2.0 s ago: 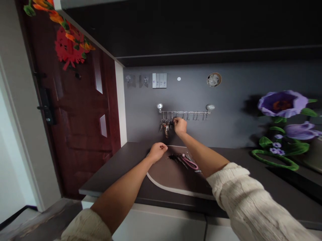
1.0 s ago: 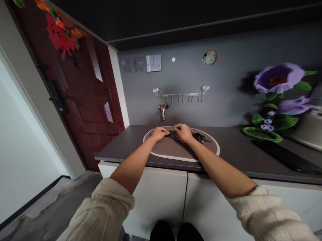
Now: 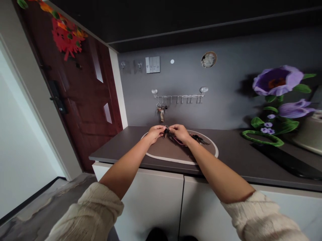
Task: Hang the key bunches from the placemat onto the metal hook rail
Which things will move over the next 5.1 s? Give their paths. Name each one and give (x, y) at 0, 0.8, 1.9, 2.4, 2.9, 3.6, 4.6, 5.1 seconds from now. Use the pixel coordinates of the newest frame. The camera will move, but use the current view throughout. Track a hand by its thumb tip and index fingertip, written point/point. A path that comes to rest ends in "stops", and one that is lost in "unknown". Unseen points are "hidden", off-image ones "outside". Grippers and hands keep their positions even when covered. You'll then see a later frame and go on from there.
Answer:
black-headed keys on a ring: (167, 132) (168, 131) (171, 110) (171, 106) (171, 107) stops
left hand: (166, 128)/(166, 128) (168, 128)/(168, 127) (166, 129)/(166, 131) (166, 128)/(166, 130) (166, 128)/(166, 130) (166, 130)/(166, 131) (170, 136)/(169, 136) (169, 130)/(170, 131)
right hand: (169, 129)/(168, 130) (170, 126)/(170, 127) (172, 107)/(171, 108) (175, 103)/(173, 103) (173, 105)/(171, 105) (176, 109)/(174, 109) (178, 129)/(176, 130) (178, 129)/(176, 129)

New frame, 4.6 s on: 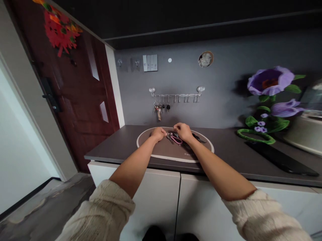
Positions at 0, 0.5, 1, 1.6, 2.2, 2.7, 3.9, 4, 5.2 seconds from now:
key bunch with pink loop: (175, 139) (173, 137) (171, 133) (166, 131) (165, 130) (171, 129) (169, 128) (169, 126) (172, 111)
left hand: (168, 135)/(167, 135) (167, 129)/(167, 130) (165, 122)/(166, 123) (165, 120)/(163, 121) (164, 120)/(162, 120) (168, 123)/(166, 121) (168, 119)/(168, 119) (166, 119)/(167, 119) (168, 125)/(168, 126)
right hand: (175, 128)/(173, 129) (176, 127)/(173, 128) (175, 124)/(174, 125) (172, 123)/(172, 123) (170, 124)/(171, 125) (176, 118)/(175, 120) (173, 121)/(174, 122) (173, 118)/(174, 120) (177, 106)/(176, 105)

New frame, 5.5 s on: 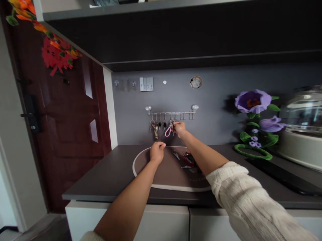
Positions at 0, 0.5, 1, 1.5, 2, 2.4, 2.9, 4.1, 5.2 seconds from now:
silver key on a ring: (176, 155) (176, 155) (176, 155) (176, 155) (174, 155) (173, 154) (173, 150) (173, 144) (175, 124)
left hand: (164, 144)/(166, 145) (165, 145)/(166, 146) (167, 148)/(168, 148) (167, 151)/(168, 149) (168, 152)/(169, 151) (168, 152)/(169, 151) (170, 149)/(171, 149) (171, 144)/(170, 143) (171, 147)/(171, 148)
right hand: (174, 125)/(173, 123) (174, 125)/(173, 125) (176, 133)/(175, 131) (176, 151)/(175, 151) (176, 153)/(175, 153) (175, 151)/(174, 152) (173, 147)/(173, 149) (175, 141)/(176, 142) (177, 120)/(177, 120)

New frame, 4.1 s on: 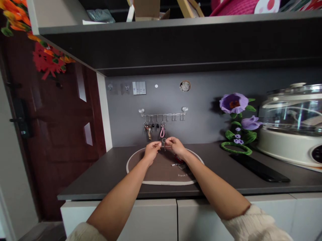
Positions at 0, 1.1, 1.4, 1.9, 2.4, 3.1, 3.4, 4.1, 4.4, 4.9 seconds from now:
silver key on a ring: (164, 144) (167, 125) stops
key bunch with red strap: (178, 161) (178, 161) (178, 161) (178, 161) (178, 161) (178, 161) (178, 161) (174, 158) (172, 155) (170, 154)
left hand: (162, 144)/(161, 143) (162, 146)/(162, 148) (163, 146)/(162, 148) (162, 146)/(162, 148) (164, 147)/(163, 148) (170, 153)/(171, 153) (176, 153)/(174, 156) (170, 151)/(171, 153) (169, 148)/(170, 149) (166, 145)/(166, 145)
right hand: (166, 141)/(167, 142) (169, 121)/(169, 121) (168, 123)/(168, 122) (169, 125)/(168, 125) (169, 126)/(169, 126) (174, 139)/(174, 138) (177, 146)/(175, 144) (176, 147)/(174, 146) stops

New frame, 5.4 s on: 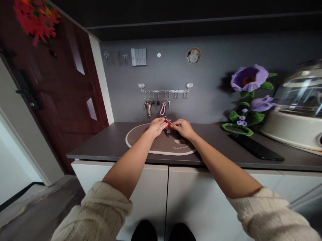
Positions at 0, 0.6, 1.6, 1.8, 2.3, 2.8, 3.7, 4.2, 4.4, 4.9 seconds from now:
key bunch with red strap: (168, 127) (170, 126) (174, 110) (175, 103) (175, 101) (176, 100) (176, 98) (176, 98) (176, 99) (176, 102)
left hand: (165, 119)/(164, 119) (166, 119)/(165, 119) (170, 121)/(168, 120) (167, 121)/(167, 123) stops
right hand: (171, 125)/(170, 126) (174, 122)/(172, 123) (174, 102)/(175, 104) (176, 97)/(176, 99) (178, 95)/(177, 95) (179, 94)/(177, 94) (178, 91)/(177, 92) (178, 91)/(177, 92) (177, 92)/(178, 93) (177, 96)/(177, 97)

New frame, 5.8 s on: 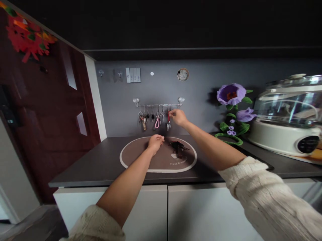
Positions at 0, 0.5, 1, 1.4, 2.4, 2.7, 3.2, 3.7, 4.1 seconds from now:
dark key bunch with brown strap: (179, 148) (179, 148) (176, 150) (176, 149) (173, 146) (172, 145) (172, 145) (168, 141) (168, 141)
left hand: (164, 137)/(164, 139) (165, 141)/(165, 140) (166, 144)/(167, 142) (167, 144)/(167, 143) (169, 137)/(168, 138) (169, 135)/(168, 137) (168, 132)/(168, 137) (165, 129)/(165, 132) (165, 131)/(165, 131)
right hand: (170, 115)/(168, 115) (172, 139)/(171, 140) (171, 143)/(170, 144) (171, 142)/(171, 144) (171, 135)/(172, 136) (172, 133)/(171, 134) (171, 135)/(169, 135) stops

